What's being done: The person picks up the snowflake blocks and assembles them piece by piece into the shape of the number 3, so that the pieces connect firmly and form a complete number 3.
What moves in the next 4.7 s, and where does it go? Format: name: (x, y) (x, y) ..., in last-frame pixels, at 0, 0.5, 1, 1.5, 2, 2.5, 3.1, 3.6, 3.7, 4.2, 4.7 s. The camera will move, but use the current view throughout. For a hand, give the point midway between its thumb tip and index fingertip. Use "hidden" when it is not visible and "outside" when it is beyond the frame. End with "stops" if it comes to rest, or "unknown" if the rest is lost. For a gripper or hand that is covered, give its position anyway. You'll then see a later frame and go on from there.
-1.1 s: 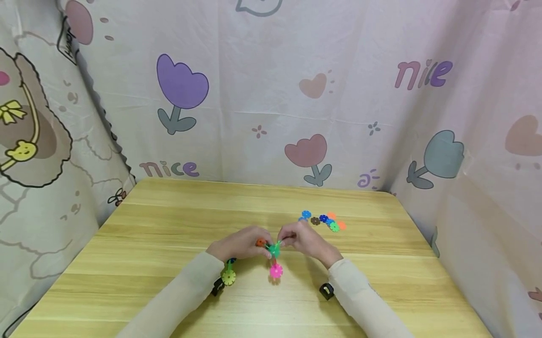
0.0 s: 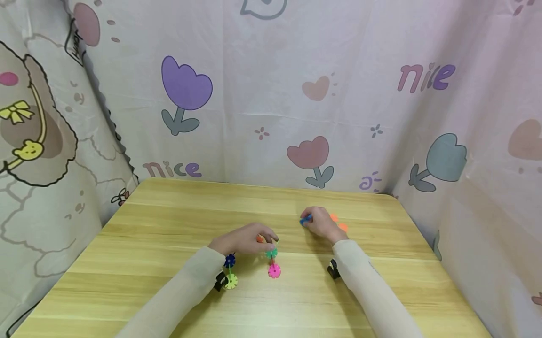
light blue snowflake block: (304, 222) (299, 227) (285, 235) (282, 239) (280, 241) (280, 241) (278, 237) (275, 229) (278, 231) (281, 235) (279, 236)
left hand: (272, 247) (270, 248) (270, 250) (272, 252) (268, 259) (270, 256) (268, 253) (269, 236) (271, 237) (274, 243) (273, 247)
right hand: (298, 223) (292, 231) (278, 236) (276, 238) (274, 240) (274, 241) (275, 234) (301, 216) (300, 217) (300, 222) (299, 225)

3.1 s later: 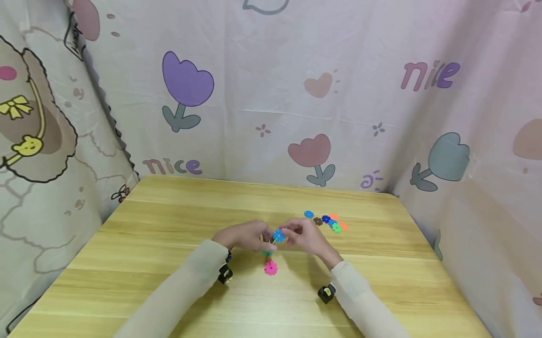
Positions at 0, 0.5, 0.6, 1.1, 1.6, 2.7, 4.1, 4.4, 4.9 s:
light blue snowflake block: (309, 214) (309, 214) (308, 213) (308, 218) (306, 224) (296, 228) (289, 233) stops
left hand: (269, 252) (269, 234) (271, 236) (275, 241) (274, 245) (275, 240) stops
right hand: (276, 232) (302, 214) (300, 216) (301, 220) (300, 223) (292, 230) (286, 237) stops

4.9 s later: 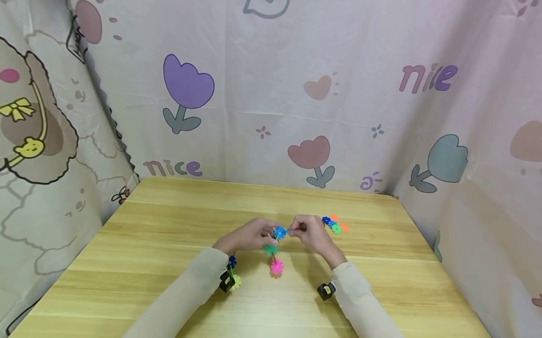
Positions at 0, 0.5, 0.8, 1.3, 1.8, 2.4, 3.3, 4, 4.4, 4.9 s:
brown snowflake block: hidden hidden hidden (319, 224) (320, 225) (306, 226) (295, 226) (294, 226) stops
right hand: (284, 236) (285, 234) (303, 220) (315, 224) (312, 231) (300, 225) (289, 224) (288, 224) stops

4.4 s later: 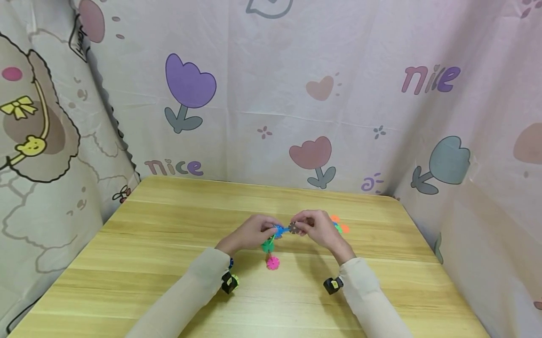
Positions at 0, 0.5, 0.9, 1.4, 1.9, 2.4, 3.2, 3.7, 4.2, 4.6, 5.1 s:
right hand: (288, 226) (286, 226) (284, 227) (285, 223) (285, 224) (286, 224) (313, 217) (330, 226) (331, 231) stops

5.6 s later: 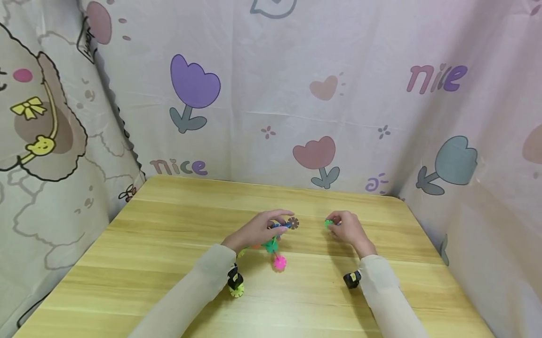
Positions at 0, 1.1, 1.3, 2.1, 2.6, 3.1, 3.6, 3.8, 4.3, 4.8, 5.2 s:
light blue snowflake block: hidden hidden hidden (278, 236) (278, 236) (279, 236) (276, 233) (277, 233) (279, 233) (276, 229) (269, 223)
brown snowflake block: (293, 223) (293, 223) (293, 224) (294, 224) (293, 223) (292, 225) (289, 221) (289, 220) (292, 220) (288, 216) (277, 208)
bright green snowflake block: (329, 223) (307, 223) (306, 223) (304, 226) (303, 226) (300, 227) (298, 222) (298, 222) (299, 221) (296, 216) (281, 207)
left hand: (287, 225) (286, 225) (286, 225) (287, 224) (286, 223) (285, 225) (283, 223) (283, 222) (286, 222) (285, 217) (274, 209)
right hand: (324, 225) (302, 224) (301, 225) (300, 230) (299, 231) (297, 232) (293, 226) (293, 226) (295, 225) (298, 218) (321, 212)

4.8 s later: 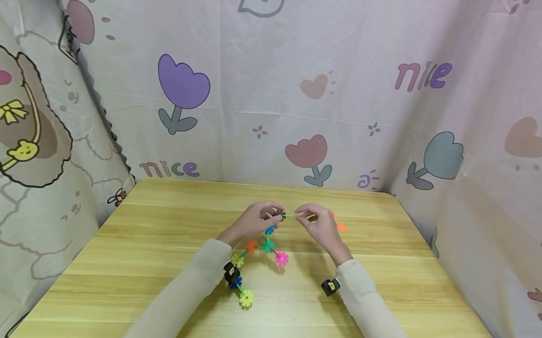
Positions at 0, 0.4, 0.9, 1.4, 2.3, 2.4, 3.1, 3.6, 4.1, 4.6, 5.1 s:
light blue snowflake block: (269, 229) (262, 223) (258, 223) (257, 225) (262, 223) (263, 223) (263, 225) (263, 224) (264, 225) (260, 229) (258, 229)
brown snowflake block: (281, 215) (270, 207) (267, 207) (267, 210) (274, 209) (274, 208) (275, 210) (276, 210) (277, 210) hidden hidden
bright green snowflake block: (289, 215) (273, 206) (272, 205) (273, 207) (279, 205) (280, 206) (280, 207) (281, 207) (281, 208) (274, 207) hidden
light blue snowflake block: hidden hidden hidden (329, 221) (293, 203) (292, 203) (289, 204) (289, 205) (288, 206) (279, 203) (272, 200)
left hand: (278, 217) (268, 208) (264, 208) (262, 210) (268, 208) (269, 208) (270, 209) (271, 209) (273, 211) (271, 203) (266, 201)
right hand: (292, 217) (315, 211) (323, 221) (324, 221) (288, 201) (286, 202) (283, 201) (283, 202) (281, 202) (292, 200) (312, 213)

